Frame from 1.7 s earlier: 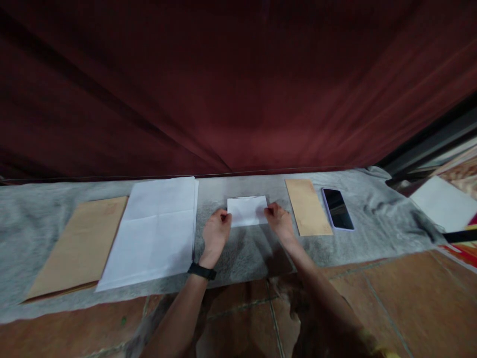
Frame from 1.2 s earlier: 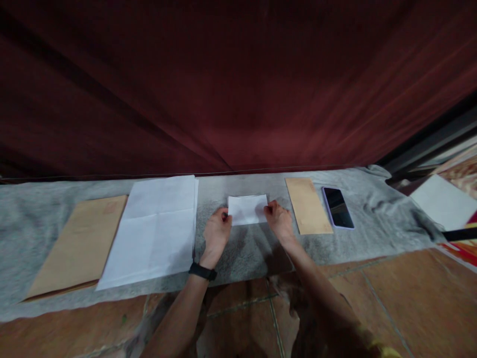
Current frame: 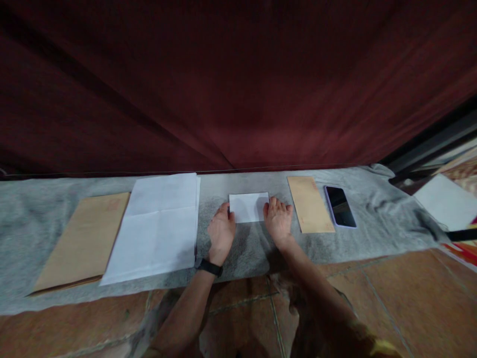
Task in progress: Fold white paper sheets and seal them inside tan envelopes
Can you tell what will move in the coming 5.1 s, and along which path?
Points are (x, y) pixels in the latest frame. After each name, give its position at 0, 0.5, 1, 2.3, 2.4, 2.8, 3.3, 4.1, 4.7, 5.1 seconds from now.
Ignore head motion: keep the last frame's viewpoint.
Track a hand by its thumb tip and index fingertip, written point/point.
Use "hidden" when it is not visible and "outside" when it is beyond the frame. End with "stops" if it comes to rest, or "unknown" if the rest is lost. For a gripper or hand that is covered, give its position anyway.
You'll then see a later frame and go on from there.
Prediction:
folded white paper: (249, 208) (249, 208) (250, 208) (249, 208) (249, 208) (250, 207) (250, 203) (243, 210) (242, 214) (242, 214)
left hand: (231, 214)/(229, 206) (260, 229)/(259, 214) (258, 235)/(263, 219) (238, 226)/(235, 213) (234, 225)/(240, 216) (234, 224)/(242, 214) (237, 218)/(244, 204) (224, 214)/(226, 208) (257, 230)/(255, 212) (255, 232)/(255, 214)
right hand: (269, 205)/(270, 206) (268, 206)/(270, 205) (239, 217)/(236, 206) (254, 222)/(254, 203) (249, 228)/(247, 210) (253, 223)/(247, 210) (258, 214)/(249, 207) (262, 209)/(264, 209) (263, 219)/(261, 222) (257, 211)/(255, 205)

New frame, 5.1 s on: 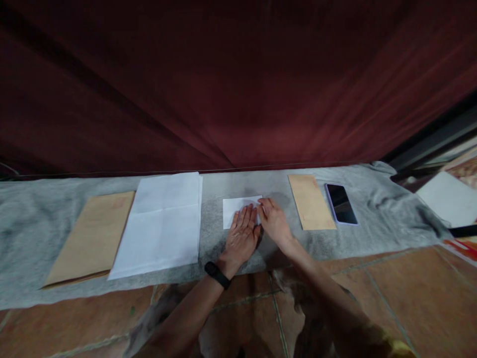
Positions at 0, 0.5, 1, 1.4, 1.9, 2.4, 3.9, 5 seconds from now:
folded white paper: (244, 212) (243, 211) (244, 211) (243, 211) (245, 210) (246, 202) (249, 211) (255, 210)
left hand: (257, 229)/(257, 212) (242, 224)/(240, 207) (235, 220)/(227, 205) (232, 220)/(224, 205) (234, 220)/(231, 204) (241, 209)/(241, 196) (231, 211)/(231, 205) (270, 249)/(267, 224)
right hand: (259, 208)/(256, 203) (246, 221)/(244, 206) (251, 218)/(257, 201) (261, 213)/(263, 201) (263, 210)/(261, 211) (251, 219)/(245, 212) (269, 207)/(266, 209) (276, 207)/(273, 207)

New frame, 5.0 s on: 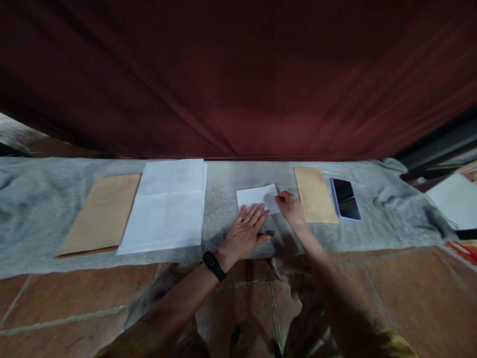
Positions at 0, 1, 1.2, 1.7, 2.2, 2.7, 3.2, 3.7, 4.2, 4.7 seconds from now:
left hand: (270, 238)/(269, 214) (258, 230)/(255, 211) (255, 228)/(252, 209) (248, 220)/(244, 201) (249, 212)/(247, 196) (246, 210)/(242, 194) (242, 210)/(241, 194) (241, 210)/(239, 195) (246, 214)/(239, 195) (241, 212)/(241, 197)
right hand: (279, 198)/(276, 199) (251, 207)/(248, 196) (251, 209)/(249, 197) (259, 206)/(260, 192) (260, 204)/(263, 190) (261, 205)/(265, 191) (269, 204)/(272, 190) (271, 202)/(274, 188) (256, 214)/(254, 200) (264, 211)/(262, 198)

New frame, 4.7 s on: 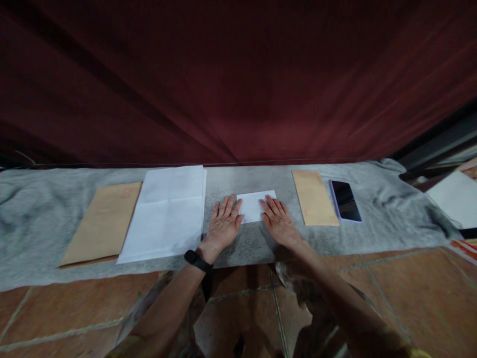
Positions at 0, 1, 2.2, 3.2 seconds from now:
left hand: (241, 217)/(241, 202) (262, 236)/(262, 215) (249, 226)/(247, 208) (236, 214)/(237, 203)
right hand: (264, 215)/(262, 202) (266, 208)/(263, 197) (264, 207)/(265, 194) (251, 214)/(250, 201)

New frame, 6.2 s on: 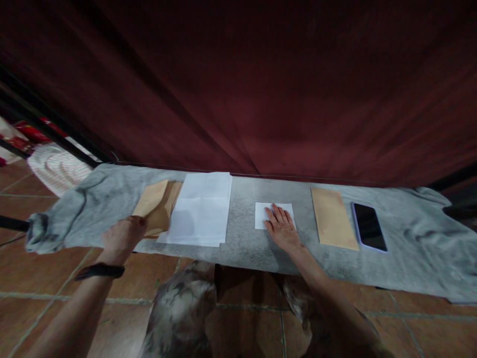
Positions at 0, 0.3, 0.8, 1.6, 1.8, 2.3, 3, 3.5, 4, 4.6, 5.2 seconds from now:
tan envelope: (151, 204) (141, 177) (219, 210) (212, 209) (216, 211) (223, 220) (231, 219) (236, 219) (237, 218) (236, 220) (239, 222)
left hand: (142, 218)/(140, 224) (131, 196)/(135, 196) (241, 206)/(247, 196) (234, 204)/(236, 200) (233, 198)/(234, 200) (235, 201)/(236, 204) (243, 229)/(250, 201) (246, 242)/(254, 202) (244, 237)/(253, 201) (244, 236)/(257, 207) (247, 240)/(263, 211)
right hand: (267, 223)/(267, 210) (266, 222)/(266, 210) (266, 223)/(266, 210) (257, 215)/(254, 209) (252, 216)/(250, 210) (247, 222)/(246, 223) (252, 220)/(249, 216) (258, 219)/(256, 217) (263, 218)/(265, 210) (265, 223)/(257, 224) (258, 223)/(254, 217)

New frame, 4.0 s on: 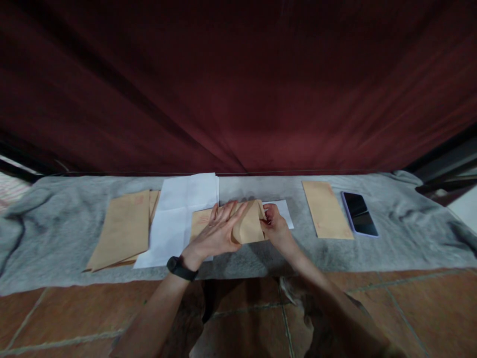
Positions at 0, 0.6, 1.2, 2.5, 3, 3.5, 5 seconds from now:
tan envelope: (230, 225) (229, 227) (233, 229) (247, 238) (229, 228) (223, 223) (218, 217)
left hand: (240, 245)/(246, 204) (240, 243)/(251, 210) (243, 247)/(258, 213) (245, 253)/(266, 226) (228, 242)/(244, 210) (224, 240)/(231, 204) (223, 235)/(227, 198)
right hand: (259, 220)/(259, 211) (261, 226)/(253, 227) (254, 228)/(249, 221) unknown

